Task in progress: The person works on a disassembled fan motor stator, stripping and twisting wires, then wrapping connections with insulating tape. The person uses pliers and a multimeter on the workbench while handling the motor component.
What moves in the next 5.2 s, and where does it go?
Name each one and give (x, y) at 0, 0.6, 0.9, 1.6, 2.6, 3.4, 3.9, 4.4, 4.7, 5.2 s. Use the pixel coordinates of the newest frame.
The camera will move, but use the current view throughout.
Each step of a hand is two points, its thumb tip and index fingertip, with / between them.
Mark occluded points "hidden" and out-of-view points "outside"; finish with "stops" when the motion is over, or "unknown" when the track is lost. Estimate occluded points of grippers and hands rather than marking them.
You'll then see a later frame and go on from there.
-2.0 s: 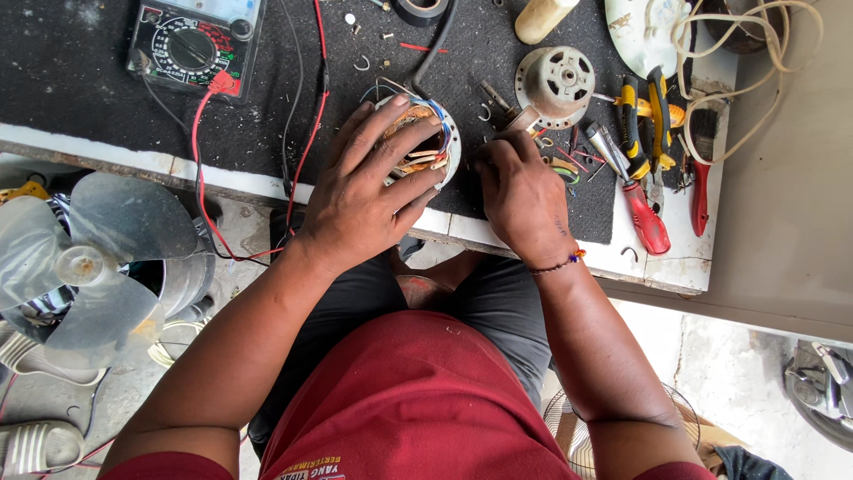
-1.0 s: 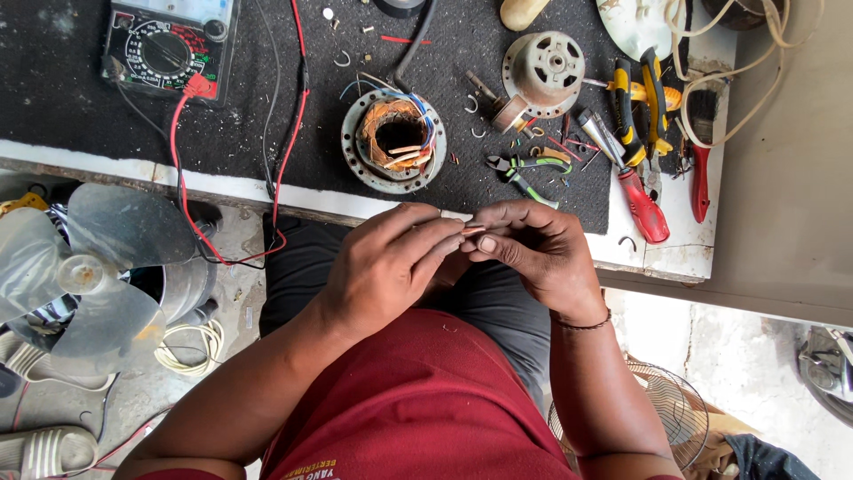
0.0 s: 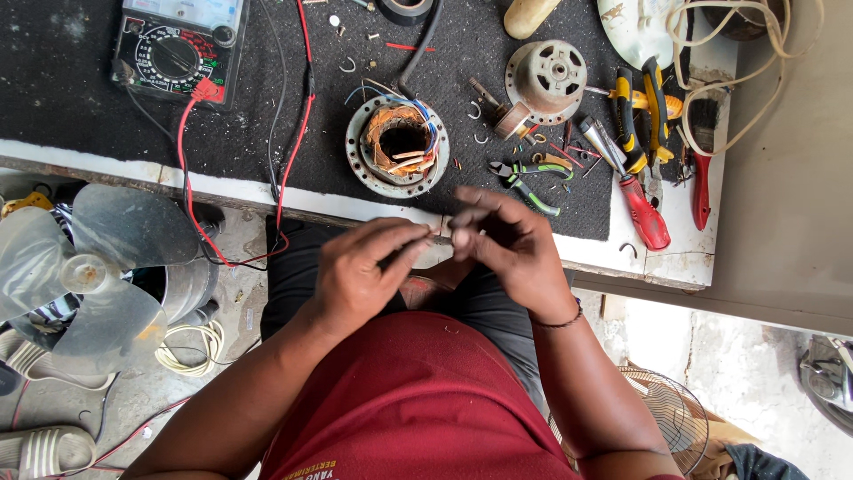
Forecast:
small cream insulating sleeve: (439, 237) (409, 197) (413, 192) (417, 187) (422, 178) hidden hidden hidden hidden hidden
left hand: (419, 240)/(430, 227) (403, 202)/(405, 191) (405, 197)/(406, 187) (413, 193)/(416, 184) (416, 181)/(415, 183) (420, 178)/(414, 183) (419, 175)/(418, 182) (412, 174)/(412, 177) (403, 172)/(381, 137) (410, 168)/(405, 152)
right hand: (455, 239)/(458, 199) (441, 168)/(433, 166) (438, 168)/(432, 167) (436, 169)/(430, 168) (439, 165)/(438, 163) (436, 169)/(435, 164) (433, 174)/(431, 166) (437, 166)/(417, 143) (424, 167)/(408, 149) (423, 169)/(406, 151)

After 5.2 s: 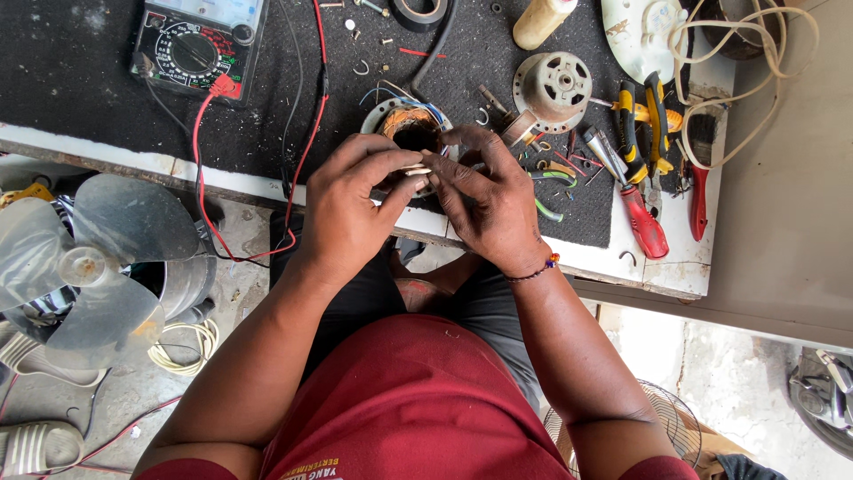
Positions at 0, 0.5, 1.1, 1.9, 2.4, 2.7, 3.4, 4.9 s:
left hand: (423, 170)/(419, 154) (415, 168)/(419, 155) (404, 173)/(416, 162) (413, 166)/(410, 169) (405, 164)/(405, 168) (387, 156)/(385, 156) (393, 158)/(389, 160) (406, 163)/(400, 166)
right hand: (436, 170)/(420, 152) (428, 174)/(425, 137) (424, 168)/(416, 151) (443, 166)/(445, 127) (433, 179)/(439, 114) (430, 195)/(456, 136) (417, 174)/(411, 161) (422, 167)/(417, 161)

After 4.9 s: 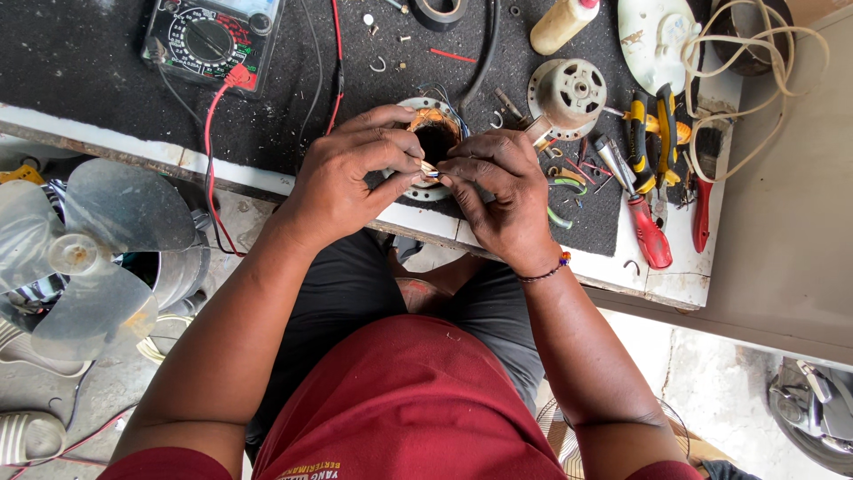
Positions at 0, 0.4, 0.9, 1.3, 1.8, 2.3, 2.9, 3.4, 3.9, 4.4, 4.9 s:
left hand: (425, 167)/(420, 169) (422, 165)/(418, 168) (428, 165)/(421, 167) (426, 167)/(422, 169) (414, 163)/(419, 171) (411, 169)/(433, 153) (421, 168)/(424, 168) (421, 168)/(419, 170) (419, 169)/(422, 174) (407, 158)/(419, 159) (410, 164)/(421, 160)
right hand: (443, 172)/(438, 165) (444, 174)/(440, 160) (442, 175)/(431, 171) (432, 175)/(430, 160) (420, 186)/(428, 149) (426, 177)/(426, 160) (426, 178)/(426, 162) (428, 178)/(429, 163) (430, 176)/(426, 164) outside outside

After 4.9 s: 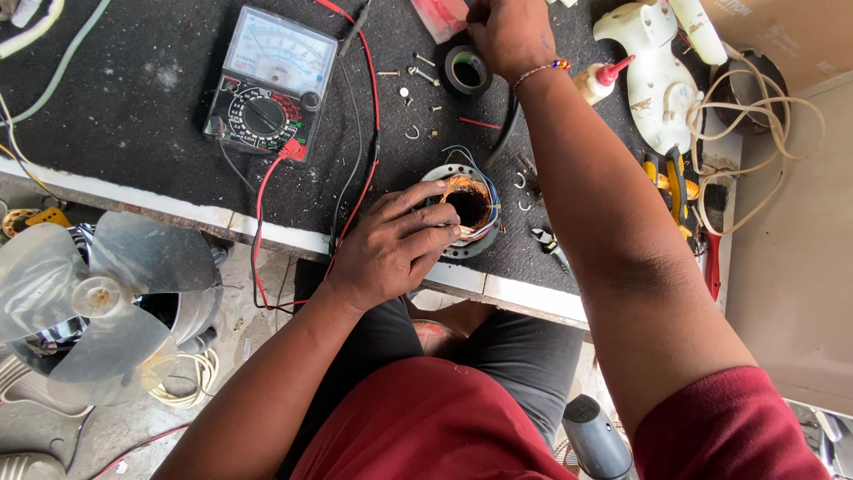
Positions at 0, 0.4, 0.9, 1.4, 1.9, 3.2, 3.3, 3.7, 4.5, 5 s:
fan motor stator with copper windings and lead wires: (458, 209) (461, 212) (463, 219) (474, 228) (478, 230) (474, 225) (473, 226) (477, 227) (475, 222) (469, 210)
red cable tie: hidden (487, 38) (578, 227) (486, 291) (469, 284) (467, 278) (466, 275) (467, 260) (464, 252) (465, 268)
left hand: (449, 237)/(459, 234) (453, 236)/(457, 234) (459, 237)/(462, 241) (463, 244)/(463, 246) (465, 248)/(467, 247) (467, 241)/(473, 243) (466, 244)/(473, 244) (473, 253)/(475, 246) (484, 215)/(466, 209) (482, 210)/(468, 212)
right hand: (476, 26)/(470, 21) (497, 62)/(502, 37) (556, 267)/(562, 258) (488, 337)/(482, 324) (468, 330)/(461, 317) (459, 313)/(456, 299) (460, 307)/(455, 292) (466, 288)/(463, 267) (464, 274)/(473, 269) (457, 289)/(462, 261)

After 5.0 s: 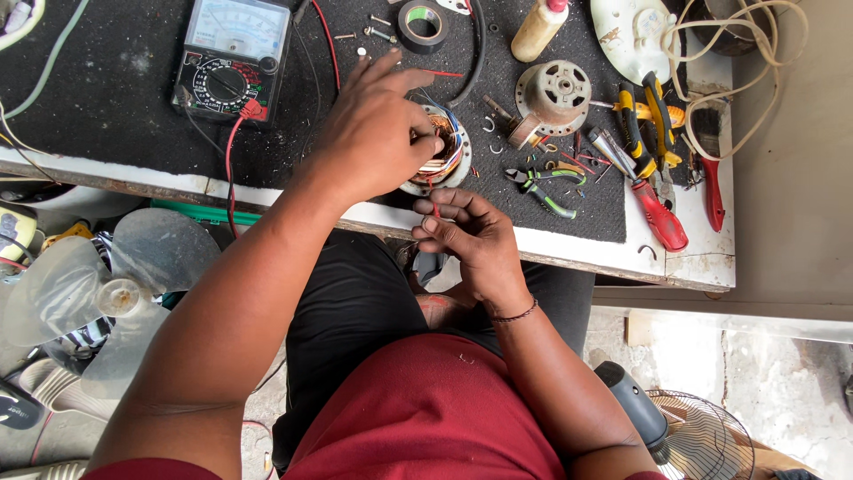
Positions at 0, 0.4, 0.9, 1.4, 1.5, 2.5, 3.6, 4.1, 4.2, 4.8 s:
red cable tie: (435, 204) (440, 192) (441, 177) (446, 178) (446, 178) (441, 177) (439, 170) stops
left hand: (442, 142)/(431, 148) (434, 138)/(431, 135) (432, 172)/(442, 160) (433, 166)/(442, 167) (432, 166)/(443, 167) (434, 170)/(441, 168) (434, 169)/(440, 169) (429, 167)/(435, 161) stops
right hand: (428, 224)/(433, 199) (436, 210)/(451, 200) (438, 190)/(455, 189) (445, 192)/(461, 186) (445, 192)/(461, 186) (443, 186)/(449, 180) (439, 175)/(444, 169) (443, 171)/(442, 167) (441, 172)/(440, 170) (448, 176)/(453, 177)

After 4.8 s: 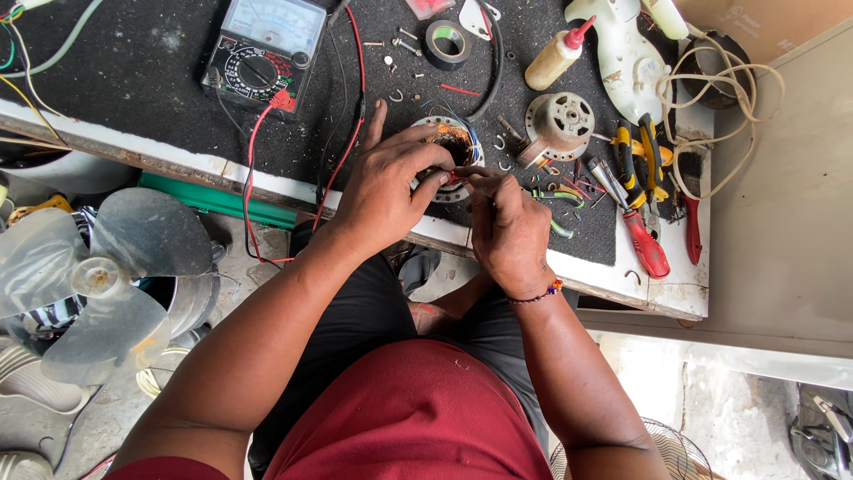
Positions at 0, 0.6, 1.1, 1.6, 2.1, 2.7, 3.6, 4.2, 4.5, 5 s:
left hand: (449, 174)/(454, 167) (454, 179)/(460, 172) (451, 173)/(464, 170) (452, 182)/(465, 168) (450, 181)/(459, 162) (433, 169)/(440, 167) (440, 174)/(441, 167) stops
right hand: (468, 185)/(473, 186) (464, 186)/(466, 189) (458, 206)/(456, 209) (461, 205)/(462, 205) (477, 171)/(466, 148) (468, 171)/(463, 158) (465, 181)/(459, 163) (465, 175)/(459, 162) (463, 177)/(458, 162) (460, 179)/(457, 163)

